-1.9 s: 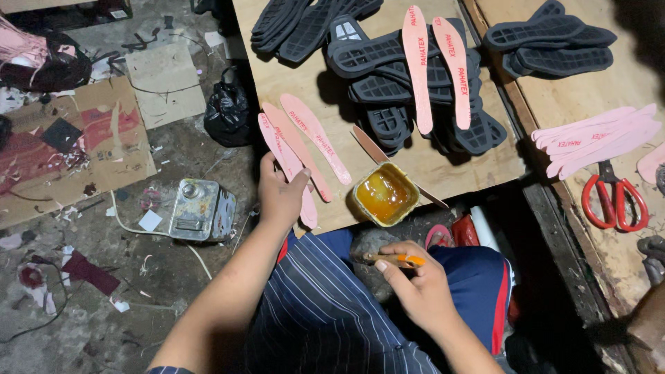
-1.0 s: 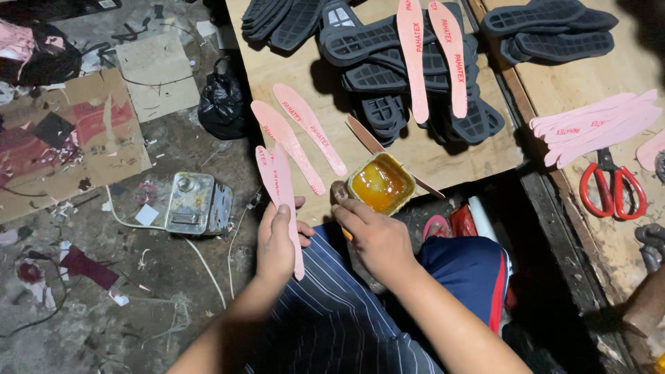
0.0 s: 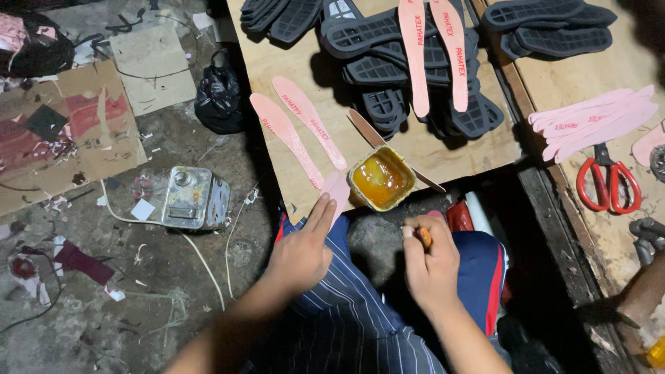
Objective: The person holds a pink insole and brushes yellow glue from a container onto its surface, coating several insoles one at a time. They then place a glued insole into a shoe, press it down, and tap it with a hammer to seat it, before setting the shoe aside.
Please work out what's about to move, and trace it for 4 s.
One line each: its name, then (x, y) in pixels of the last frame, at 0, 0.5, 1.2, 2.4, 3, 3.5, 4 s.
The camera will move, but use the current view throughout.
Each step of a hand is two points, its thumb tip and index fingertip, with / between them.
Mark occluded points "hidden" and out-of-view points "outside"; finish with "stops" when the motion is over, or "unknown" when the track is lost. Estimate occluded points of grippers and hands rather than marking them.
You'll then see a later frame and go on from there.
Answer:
orange-handled glue brush: (422, 236) (412, 207) (457, 207) (413, 257) (447, 222) (419, 223) (414, 246)
square glue container: (381, 179) (395, 173) (406, 173) stops
pink insole: (330, 204) (342, 198) (315, 247) (338, 265) (333, 249) (355, 257) (347, 254)
left hand: (321, 251)/(328, 202) (332, 239)/(334, 200) (316, 248)/(328, 213) (343, 276)/(358, 211) (336, 255)/(345, 217) (348, 290)/(363, 232) (339, 287)/(353, 230)
right hand: (408, 233)/(414, 221) (381, 207)/(433, 173) (433, 200)/(456, 175) (397, 256)/(401, 239) (426, 222)/(431, 208) (397, 235)/(399, 224) (394, 246)/(397, 237)

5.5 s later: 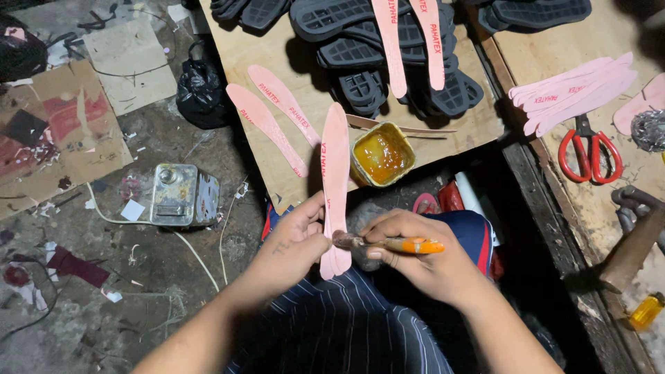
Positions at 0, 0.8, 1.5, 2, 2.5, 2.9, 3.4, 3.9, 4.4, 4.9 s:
orange-handled glue brush: (390, 244) (384, 271) (381, 232) (398, 127) (410, 138) (411, 151) (383, 244) (407, 202) (406, 157) (399, 195)
pink insole: (336, 189) (325, 178) (316, 177) (367, 48) (358, 37) stops
pink insole: hidden hidden (308, 142) (294, 203) (291, 229) (295, 235) (315, 248) (315, 248) (309, 223) (340, 226)
left hand: (332, 242)/(346, 190) (321, 221)/(334, 183) (330, 211)/(324, 177) (309, 224)/(302, 196) (295, 238)/(297, 194) (281, 217)/(303, 193) (323, 245)/(342, 200) (316, 248)/(341, 212) (307, 242)/(309, 194) (333, 254)/(338, 204)
right hand: (372, 255)/(373, 241) (373, 288)/(370, 274) (362, 241)/(361, 236) (386, 110)/(386, 115) (398, 144)/(394, 134) (401, 156)/(408, 147) (365, 246)/(369, 230) (391, 207)/(391, 201) (396, 165)/(401, 153) (382, 204)/(382, 192)

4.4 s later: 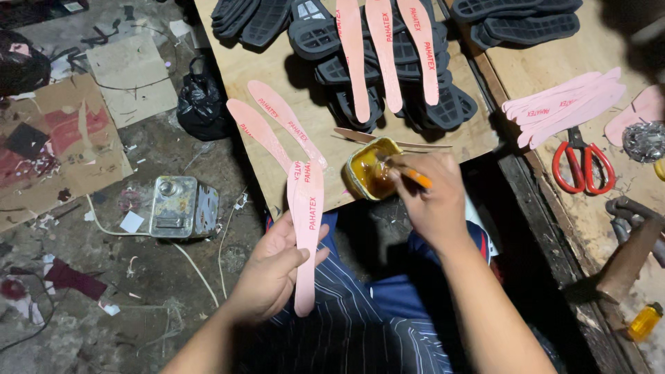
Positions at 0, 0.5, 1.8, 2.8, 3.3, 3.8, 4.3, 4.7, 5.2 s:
orange-handled glue brush: (403, 170) (396, 208) (380, 265) (381, 242) (374, 276) (383, 250) (473, 180) (442, 192) (392, 171)
pink insole: (308, 235) (339, 239) (315, 192) (332, 213) (297, 189) (317, 190) (485, 120) (456, 113) (456, 113)
pink insole: hidden hidden hidden hidden hidden (293, 195) (301, 225) (299, 229) (295, 248)
left hand: (306, 254)/(308, 207) (332, 266)/(336, 216) (315, 216)/(315, 178) (324, 235)/(335, 201) (294, 206)/(286, 174) (314, 212)/(295, 182) (298, 223)/(313, 196) (290, 217)/(307, 195) (299, 238)/(315, 199)
right hand: (393, 177)/(398, 166) (380, 217)/(380, 205) (367, 276)/(369, 263) (366, 249)/(366, 236) (363, 288)/(365, 272) (362, 258)/(360, 255) (464, 164)/(463, 166) (434, 182)/(424, 176) (384, 177)/(390, 167)

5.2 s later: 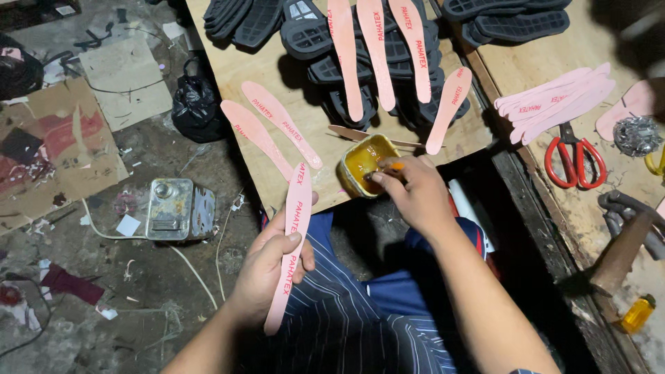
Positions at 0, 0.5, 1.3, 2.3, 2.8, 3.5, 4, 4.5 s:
orange-handled glue brush: (387, 169) (389, 230) (409, 214) (415, 242) (381, 276) (370, 285) (387, 306) (396, 261)
pink insole: (291, 247) (315, 261) (305, 252) (324, 264) (323, 245) (317, 211) (273, 178) (303, 190)
left hand: (295, 237)/(311, 198) (321, 254)/(339, 203) (311, 242)/(334, 197) (319, 274)/(331, 225) (316, 284)/(327, 231) (313, 243)/(315, 203) (289, 203)/(281, 180) (314, 220)/(309, 190)
right hand: (379, 175)/(385, 165) (377, 242)/(379, 227) (399, 220)/(402, 204) (395, 255)/(404, 237) (358, 281)/(359, 260) (356, 297)/(348, 277) (357, 300)/(359, 287) (375, 267)/(381, 255)

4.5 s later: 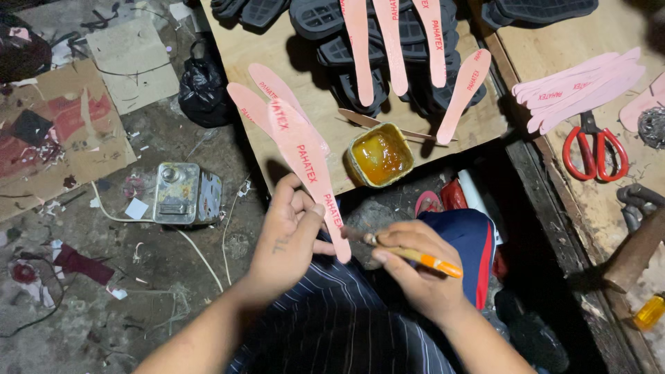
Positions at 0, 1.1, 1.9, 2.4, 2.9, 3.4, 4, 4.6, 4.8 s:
orange-handled glue brush: (403, 251) (451, 230) (480, 164) (506, 186) (566, 278) (483, 272) (413, 229) (400, 281) (394, 272)
pink insole: (310, 177) (308, 189) (312, 111) stops
pink insole: (388, 127) (388, 127) (407, 136) (437, 144) (483, 199) (333, 197) (348, 236) (309, 180) (295, 174)
left hand: (320, 208)/(316, 177) (312, 203)/(302, 175) (319, 118)/(304, 101) (309, 125)/(300, 110) (353, 232)/(362, 214) (341, 221)/(342, 176) (344, 257)/(348, 194) (316, 205)/(305, 152) (299, 192)/(283, 151)
right hand: (381, 257)/(388, 245) (427, 232)/(420, 229) (465, 151)/(463, 148) (495, 170)/(499, 163) (538, 262)/(542, 249) (458, 269)/(446, 241) (399, 238)/(397, 223) (382, 300)/(382, 279) (378, 283)/(381, 263)

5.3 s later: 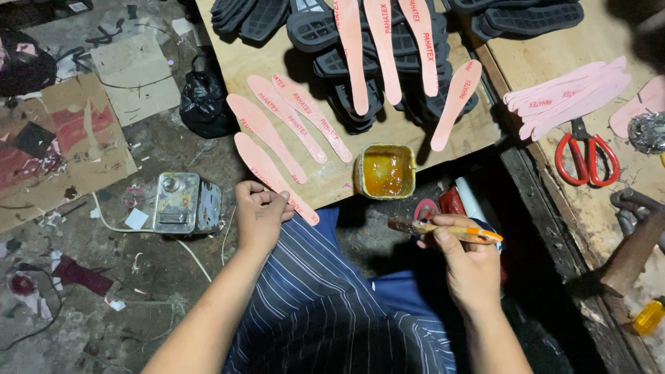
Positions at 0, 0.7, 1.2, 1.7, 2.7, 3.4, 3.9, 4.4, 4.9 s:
orange-handled glue brush: (447, 231) (423, 214) (464, 172) (465, 156) (417, 129) stops
left hand: (284, 191)/(264, 184) (319, 200)/(313, 183) (350, 192)/(346, 171) (232, 246)/(224, 237) (256, 288)/(241, 287) (353, 269)/(360, 233) (376, 287)/(391, 258) (388, 271)/(404, 227) (390, 279)/(414, 233)
right hand: (441, 230)/(437, 220) (438, 188)/(418, 203) (491, 158)/(464, 159) (480, 132)/(468, 141) (433, 137)/(460, 113) (346, 287)/(338, 270) (377, 304)/(365, 283) (376, 289)/(369, 264) (387, 301)/(377, 276)

